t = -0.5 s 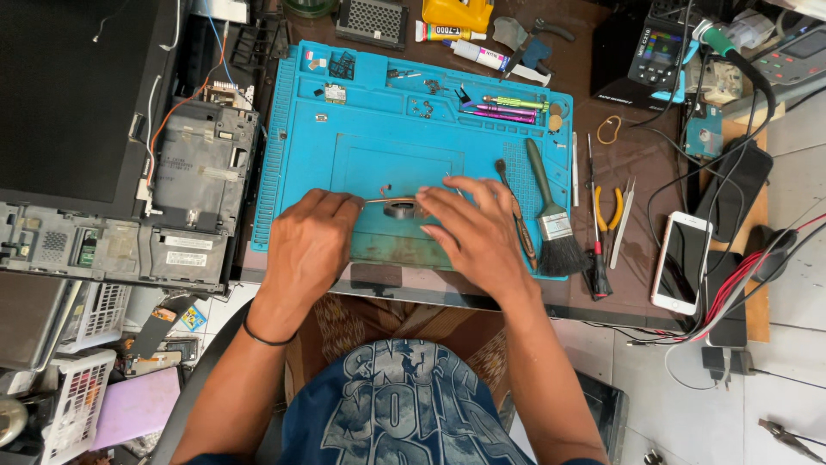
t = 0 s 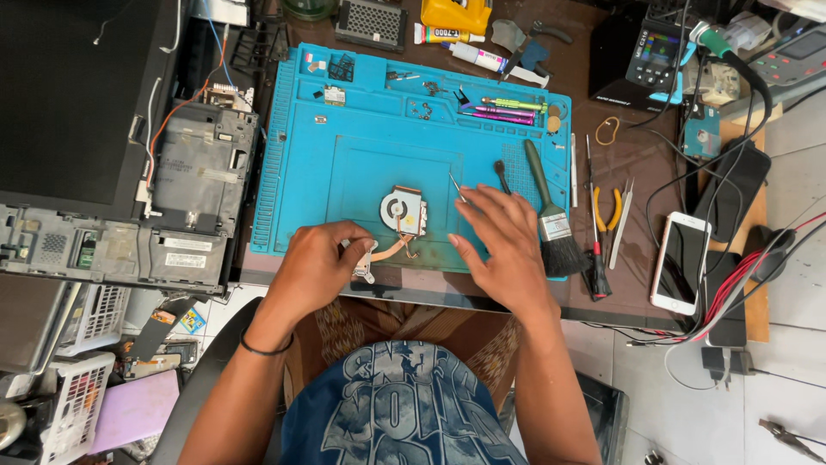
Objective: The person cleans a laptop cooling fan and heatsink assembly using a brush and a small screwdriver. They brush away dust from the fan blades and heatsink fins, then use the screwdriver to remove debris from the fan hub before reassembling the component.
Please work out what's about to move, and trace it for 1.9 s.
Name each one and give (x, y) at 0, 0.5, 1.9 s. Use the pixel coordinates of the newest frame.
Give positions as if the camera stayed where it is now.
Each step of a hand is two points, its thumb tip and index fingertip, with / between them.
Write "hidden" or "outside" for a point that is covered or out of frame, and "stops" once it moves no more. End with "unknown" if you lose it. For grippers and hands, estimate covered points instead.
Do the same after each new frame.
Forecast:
laptop cooling fan with copper heatsink: (398, 222) (408, 240) (398, 233)
left hand: (361, 246)/(369, 243) (401, 286)/(399, 267) (375, 259)/(362, 231)
right hand: (450, 239)/(455, 207) (437, 261)/(440, 250) (445, 253)/(452, 234)

